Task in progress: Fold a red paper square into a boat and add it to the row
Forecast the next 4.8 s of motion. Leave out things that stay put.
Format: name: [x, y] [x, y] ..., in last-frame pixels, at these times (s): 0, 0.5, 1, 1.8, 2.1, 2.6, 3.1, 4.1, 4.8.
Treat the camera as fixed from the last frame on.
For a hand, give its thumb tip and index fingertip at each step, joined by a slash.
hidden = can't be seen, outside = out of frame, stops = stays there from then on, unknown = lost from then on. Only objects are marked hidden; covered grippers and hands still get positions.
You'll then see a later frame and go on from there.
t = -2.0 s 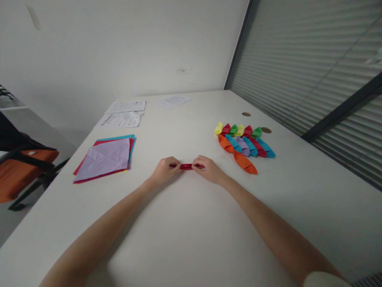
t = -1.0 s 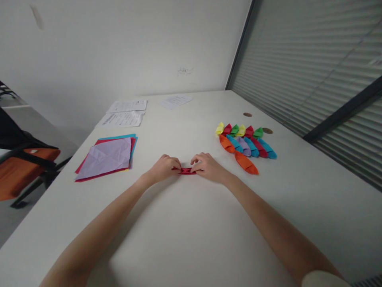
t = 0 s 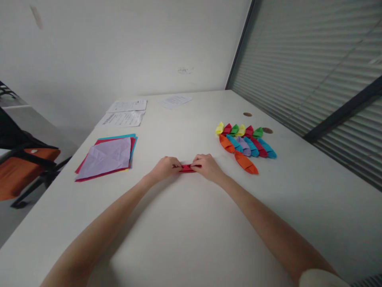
left hand: [179, 168]/[182, 171] [179, 171]/[181, 170] [178, 167]/[180, 166] [186, 167]/[185, 167] [184, 166]/[186, 167] [186, 168]/[185, 165] [185, 172]/[187, 158] [185, 170]/[186, 158] [184, 170]/[181, 170]
right hand: [191, 167]/[190, 169] [191, 170]/[191, 169] [191, 169]/[190, 168] [190, 167]/[185, 167] [190, 167]/[187, 168] [191, 164]/[188, 165] [187, 171]/[184, 160] [189, 172]/[186, 160] [192, 166]/[191, 160]

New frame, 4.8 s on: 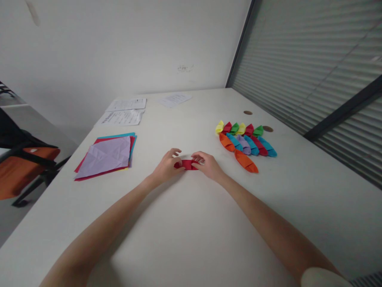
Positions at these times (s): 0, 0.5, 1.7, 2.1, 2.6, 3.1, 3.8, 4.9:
left hand: [184, 168]/[181, 169] [179, 169]/[182, 171] [181, 165]/[180, 165] [186, 160]/[184, 160] [187, 162]/[188, 161] [186, 158]/[188, 161] [188, 165]/[187, 162] [189, 167]/[187, 158]
right hand: [192, 164]/[191, 159] [193, 168]/[191, 169] [192, 168]/[190, 166] [194, 161]/[192, 159] [191, 159]/[191, 161] [189, 161]/[189, 159] [189, 164]/[190, 155] [191, 160]/[190, 162]

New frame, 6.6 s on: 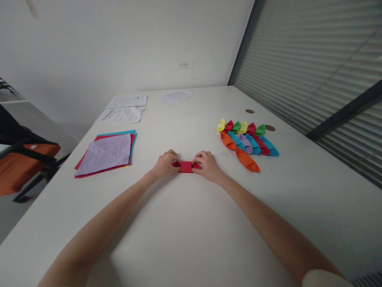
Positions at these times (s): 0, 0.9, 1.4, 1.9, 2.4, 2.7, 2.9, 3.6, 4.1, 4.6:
left hand: [180, 168]/[180, 166] [180, 169]/[181, 166] [180, 168]/[181, 165] [179, 169]/[182, 165] [179, 169]/[181, 164] [184, 163]/[183, 160] [186, 166]/[185, 163] [191, 166]/[189, 166] [193, 160]/[192, 159] [192, 159]/[191, 161]
right hand: [193, 169]/[192, 166] [193, 169]/[192, 166] [193, 169]/[192, 166] [193, 169]/[192, 166] [193, 169]/[193, 166] [193, 166]/[191, 163] [194, 163]/[191, 157] [194, 157]/[193, 152] [191, 157]/[190, 157] [191, 158]/[191, 158]

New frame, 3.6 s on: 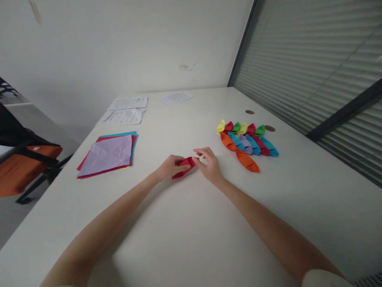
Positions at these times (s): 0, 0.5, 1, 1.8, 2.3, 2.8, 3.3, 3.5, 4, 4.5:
red paper boat: [186, 166] [190, 165] [190, 167] [190, 164] [190, 164] [191, 157] [192, 158] [192, 157] [188, 165] [186, 168]
left hand: [191, 166]/[189, 167] [193, 161]/[192, 160] [192, 160]/[191, 162] [195, 169]/[191, 156] [194, 170]/[192, 156] [193, 167]/[191, 155] [192, 163]/[191, 160] [185, 158]/[183, 151] [177, 164]/[181, 164] [178, 170]/[181, 167]
right hand: [194, 158]/[192, 153] [191, 158]/[190, 158] [191, 158]/[191, 158] [192, 157]/[192, 156] [192, 156]/[192, 157] [196, 154]/[201, 152] [195, 154]/[199, 152] [199, 153]/[202, 153] [194, 164]/[191, 164] [191, 171]/[191, 167]

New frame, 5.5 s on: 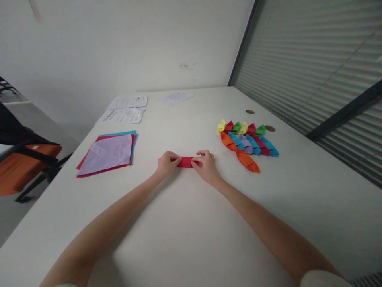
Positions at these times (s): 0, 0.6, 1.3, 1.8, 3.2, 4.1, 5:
red paper boat: [186, 162] [189, 162] [190, 162] [189, 160] [265, 151] [261, 161] [264, 165]
left hand: [180, 158]/[180, 162] [183, 158]/[183, 162] [183, 159]/[183, 162] [179, 157]/[182, 157] [175, 147]/[177, 155] [180, 153]/[180, 159] [132, 156]/[128, 148]
right hand: [192, 162]/[190, 161] [195, 158]/[193, 161] [195, 158]/[193, 162] [199, 156]/[198, 154] [277, 165]/[277, 165] [262, 164]/[258, 161] [185, 158]/[185, 162]

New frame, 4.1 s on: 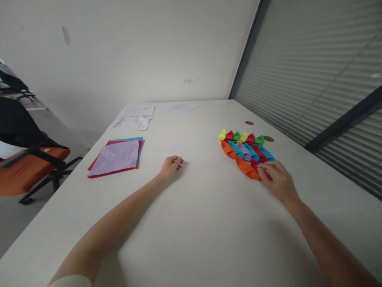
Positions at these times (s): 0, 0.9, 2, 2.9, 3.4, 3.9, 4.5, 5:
light purple paper square: [118, 157] [117, 156] [175, 161] [187, 173] stops
left hand: [184, 158]/[183, 164] [140, 159]/[136, 152] [158, 149]/[157, 152] [183, 179]/[182, 164] [187, 181]/[182, 162] [186, 182]/[182, 162] [184, 182]/[180, 162] [184, 182]/[179, 163]
right hand: [258, 170]/[255, 168] [188, 162]/[188, 167] [194, 152]/[196, 145] [191, 158]/[190, 153] [186, 167]/[188, 156] [177, 162]/[178, 152] [184, 158]/[187, 148] [191, 165]/[194, 154]

